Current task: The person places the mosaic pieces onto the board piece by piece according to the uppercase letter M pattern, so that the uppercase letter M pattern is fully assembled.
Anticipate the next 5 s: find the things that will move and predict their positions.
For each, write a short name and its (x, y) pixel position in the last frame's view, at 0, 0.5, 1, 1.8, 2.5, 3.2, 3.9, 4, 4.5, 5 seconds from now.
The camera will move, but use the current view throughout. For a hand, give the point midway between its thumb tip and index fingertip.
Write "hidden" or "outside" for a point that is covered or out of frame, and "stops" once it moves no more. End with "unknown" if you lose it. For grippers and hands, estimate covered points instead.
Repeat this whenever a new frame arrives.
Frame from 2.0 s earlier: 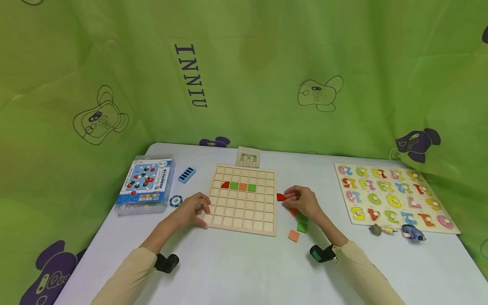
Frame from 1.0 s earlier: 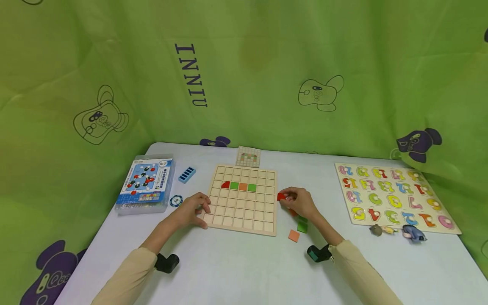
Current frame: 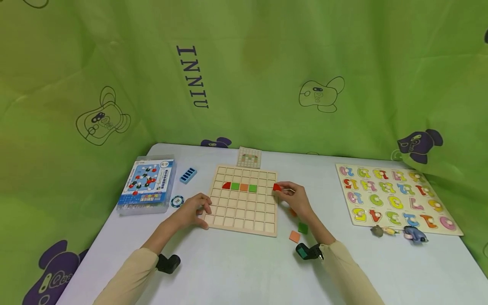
red quarter-circle tile: (277, 187) (268, 187) (263, 190) stops
green square tile: hidden (303, 198) (303, 198) (303, 198) (303, 198) (303, 198) (306, 197) (306, 198) (297, 196) (277, 194)
right hand: (275, 190) (266, 189) (263, 191) (263, 191) (287, 189) (308, 196) (311, 197) (310, 198) (301, 196) (281, 195)

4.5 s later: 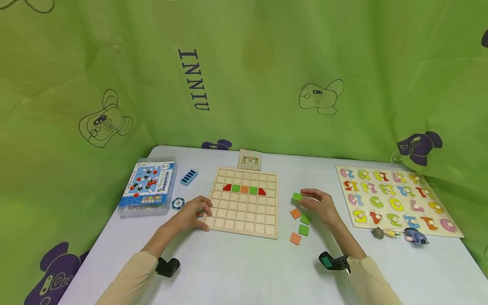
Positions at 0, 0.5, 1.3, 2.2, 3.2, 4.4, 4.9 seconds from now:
green square tile: (297, 197) (278, 196) (243, 195) (227, 195) stops
right hand: (302, 197) (281, 196) (245, 196) (228, 196) (234, 197) (295, 211) (296, 206)

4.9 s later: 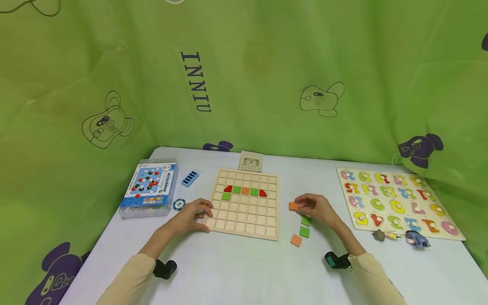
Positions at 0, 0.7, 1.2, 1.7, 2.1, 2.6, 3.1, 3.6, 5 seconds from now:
orange square tile: (294, 207) (285, 205) (266, 203) (246, 204) (233, 205) (228, 205) (226, 205) stops
right hand: (297, 207) (289, 205) (269, 204) (248, 205) (234, 205) (230, 205) (228, 206) (229, 205) (282, 209)

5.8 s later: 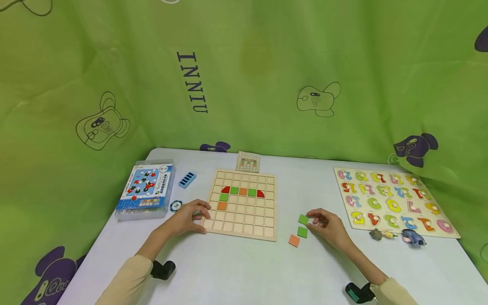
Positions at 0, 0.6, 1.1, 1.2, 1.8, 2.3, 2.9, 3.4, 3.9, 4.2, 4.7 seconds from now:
green square tile: (303, 219) (304, 214) (295, 207) (290, 205) (267, 201) (249, 199) (245, 200) stops
right hand: (308, 222) (309, 216) (299, 209) (294, 208) (270, 203) (252, 201) (248, 201) (246, 200) (279, 205) (305, 221) (306, 233)

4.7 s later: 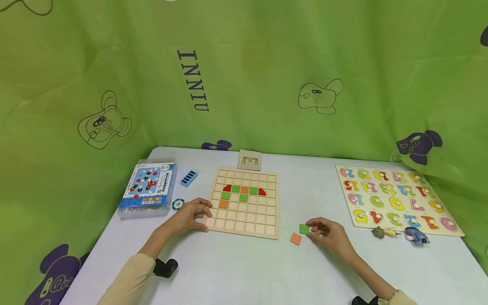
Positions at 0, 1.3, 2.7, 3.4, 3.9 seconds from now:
green square tile: (304, 229) (281, 203) (262, 200) stops
right hand: (308, 231) (285, 203) (270, 200) (296, 237) (300, 238)

